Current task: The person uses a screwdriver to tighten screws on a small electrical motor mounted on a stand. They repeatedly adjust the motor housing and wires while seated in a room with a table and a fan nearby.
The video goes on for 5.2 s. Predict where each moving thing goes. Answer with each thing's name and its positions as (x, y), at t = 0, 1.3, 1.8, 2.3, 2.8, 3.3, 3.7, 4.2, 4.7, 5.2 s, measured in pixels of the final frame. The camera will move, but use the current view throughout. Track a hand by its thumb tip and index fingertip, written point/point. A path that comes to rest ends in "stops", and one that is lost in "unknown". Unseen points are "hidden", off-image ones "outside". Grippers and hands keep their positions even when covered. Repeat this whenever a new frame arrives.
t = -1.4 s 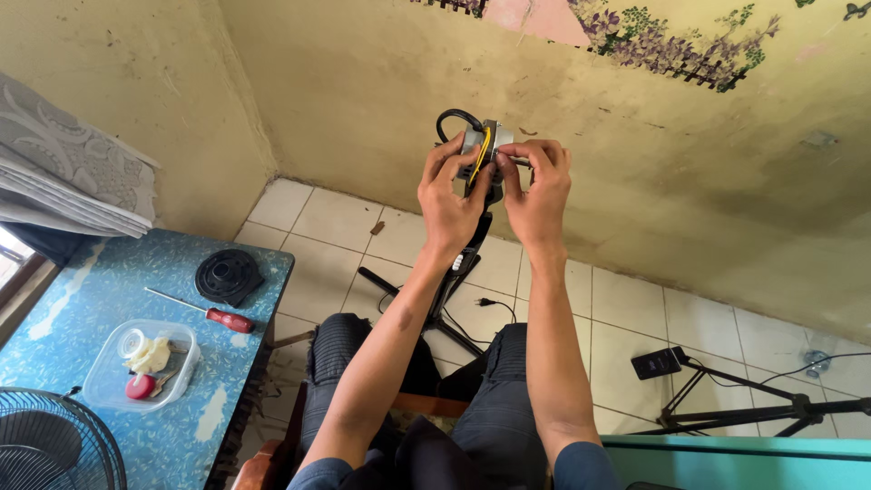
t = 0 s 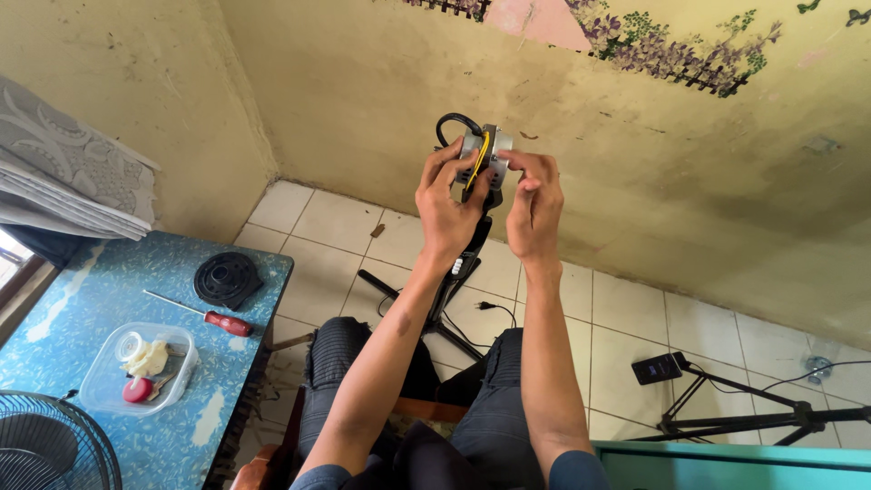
right hand: (532, 174)/(503, 153) (518, 176)/(499, 151) (511, 176)/(494, 162) (513, 175)/(498, 152) (511, 182)/(499, 155) (507, 180)/(498, 155) (502, 177)/(498, 152) stops

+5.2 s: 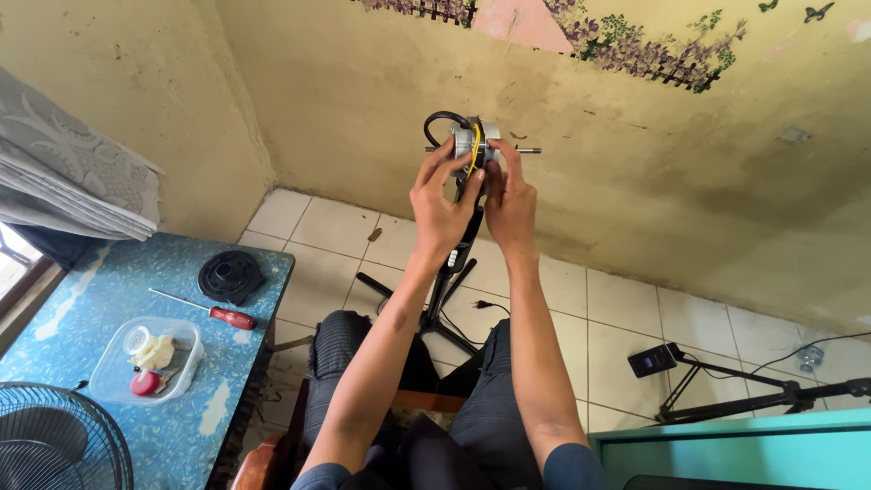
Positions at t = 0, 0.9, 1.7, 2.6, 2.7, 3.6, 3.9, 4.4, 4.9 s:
red-handled screwdriver: (207, 310) (207, 310) (207, 310) (207, 310) (207, 310) (215, 290) (215, 266) (310, 193) (426, 110)
left hand: (477, 173)/(467, 154) (485, 213)/(477, 182) (395, 230)/(391, 199) (162, 338)/(154, 324) (164, 342)/(156, 327) (177, 334)/(169, 323) (202, 308)/(187, 297) (328, 222)/(325, 201) (434, 149)/(428, 128)
right hand: (493, 164)/(496, 140) (481, 183)/(500, 150) (403, 211)/(424, 199) (182, 313)/(177, 303) (190, 314)/(183, 304) (235, 298)/(230, 287) (239, 284)/(244, 271) (354, 236)/(361, 221) (467, 156)/(484, 132)

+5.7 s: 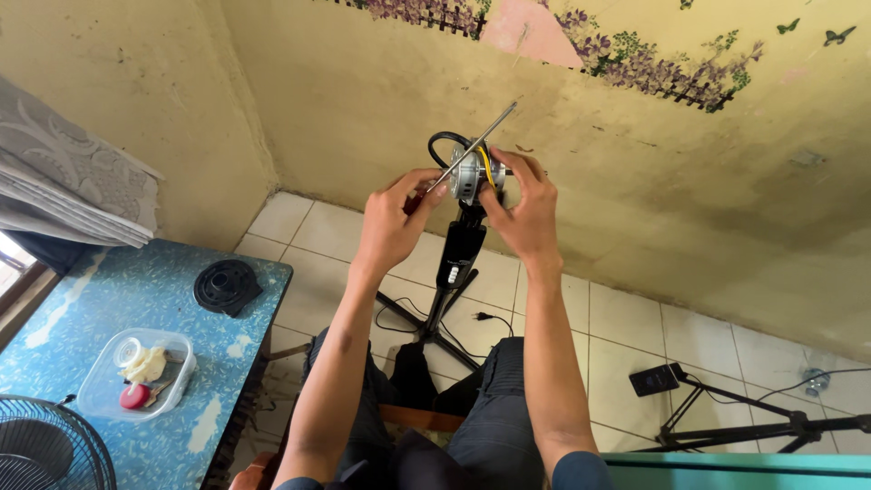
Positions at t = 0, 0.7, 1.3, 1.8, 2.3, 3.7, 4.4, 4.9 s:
red-handled screwdriver: (452, 167) (404, 206) (381, 193) (383, 190) (386, 191) (378, 186) (383, 189) (379, 203)
left hand: (443, 188)/(440, 175) (397, 215)/(407, 202) (372, 210)/(392, 187) (372, 199)/(390, 184) (382, 221)/(401, 186) (414, 188)/(417, 180) (406, 193)/(423, 178) (416, 202)/(430, 180)
right hand: (487, 187)/(495, 152) (508, 183)/(501, 156) (495, 192)/(497, 158) (496, 195)/(496, 162) (492, 193)/(495, 161) (488, 194)/(495, 163) (488, 194)/(494, 163) (456, 192)/(463, 166)

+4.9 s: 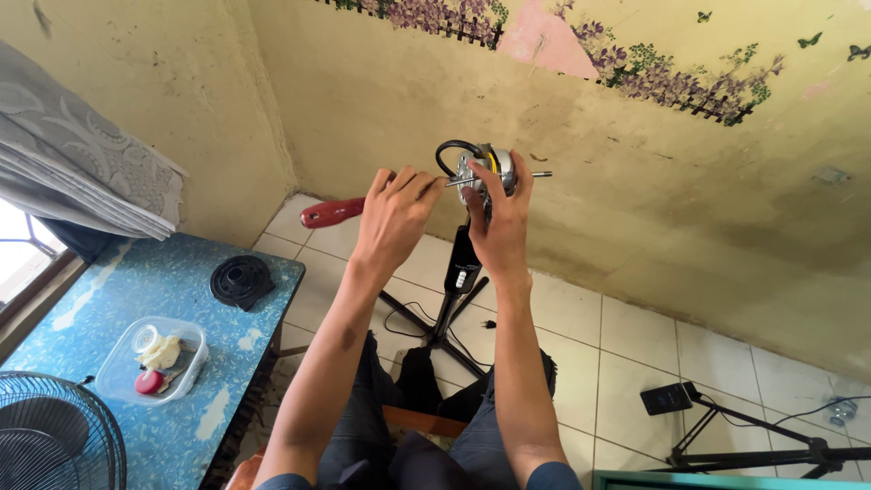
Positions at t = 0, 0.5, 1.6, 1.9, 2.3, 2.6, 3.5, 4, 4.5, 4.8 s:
left hand: (426, 199)/(440, 177) (432, 196)/(434, 180) (393, 189)/(398, 181) (402, 195)/(398, 189) (392, 194)/(388, 192) (383, 194)/(400, 179) (371, 192)/(390, 189) (381, 199)/(394, 183) (378, 198)/(387, 181) (383, 188)/(380, 187)
right hand: (466, 190)/(474, 164) (475, 180)/(473, 175) (482, 187)/(502, 175) (479, 188)/(501, 174) (477, 188)/(499, 175) (478, 188)/(500, 177) (507, 187)/(504, 179) (509, 185)/(506, 179) (503, 182)/(500, 174) (500, 180)/(498, 174)

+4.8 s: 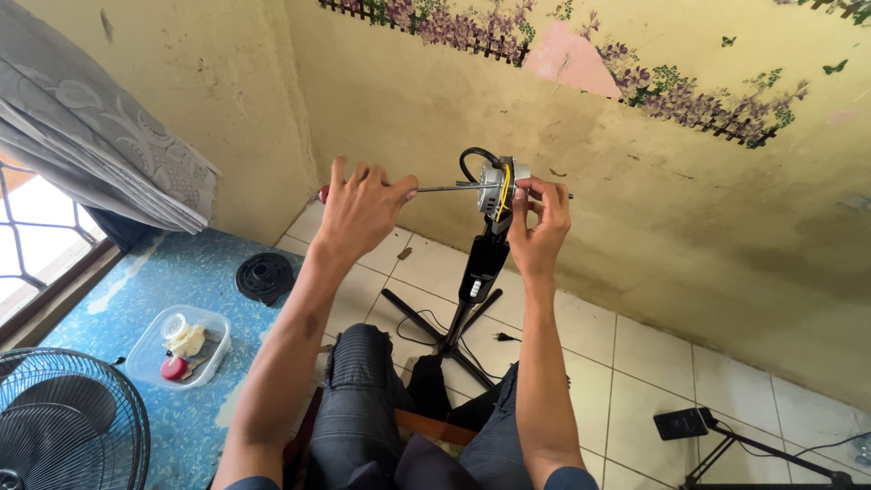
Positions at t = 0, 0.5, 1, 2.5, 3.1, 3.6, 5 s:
left hand: (407, 192)/(404, 191) (424, 188)/(403, 196) (430, 180)/(401, 191) (406, 188)/(394, 180) (401, 199)/(397, 185) stops

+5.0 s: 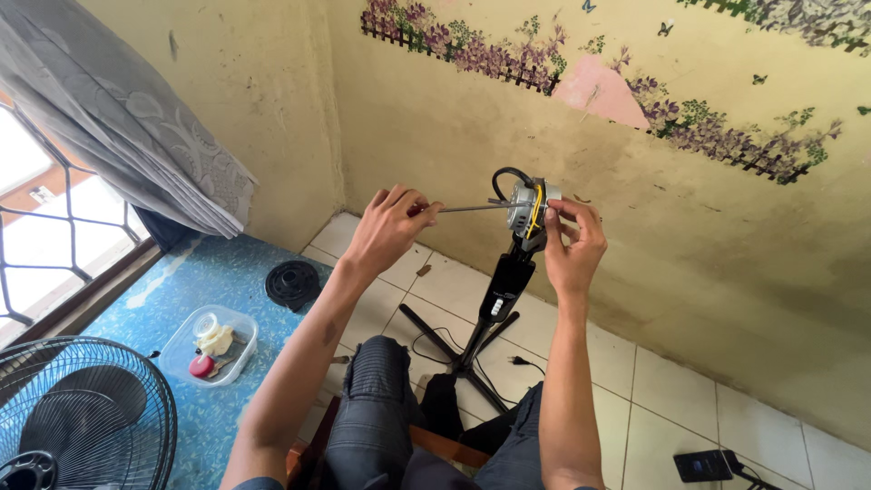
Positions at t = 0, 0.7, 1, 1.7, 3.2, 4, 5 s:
red-handled screwdriver: (446, 210) (387, 247) (316, 266) (259, 307) (267, 295) (388, 250) (565, 293)
left hand: (427, 222)/(440, 209) (369, 278)/(377, 249) (318, 293)/(307, 263) (240, 346)/(243, 335) (260, 342)/(258, 343) (353, 271)/(356, 262) (521, 278)/(530, 268)
right hand: (549, 210)/(551, 202) (364, 272)/(369, 250) (311, 274)/(306, 280) (255, 321)/(265, 316) (256, 320)/(272, 307) (363, 260)/(367, 258) (537, 279)/(531, 281)

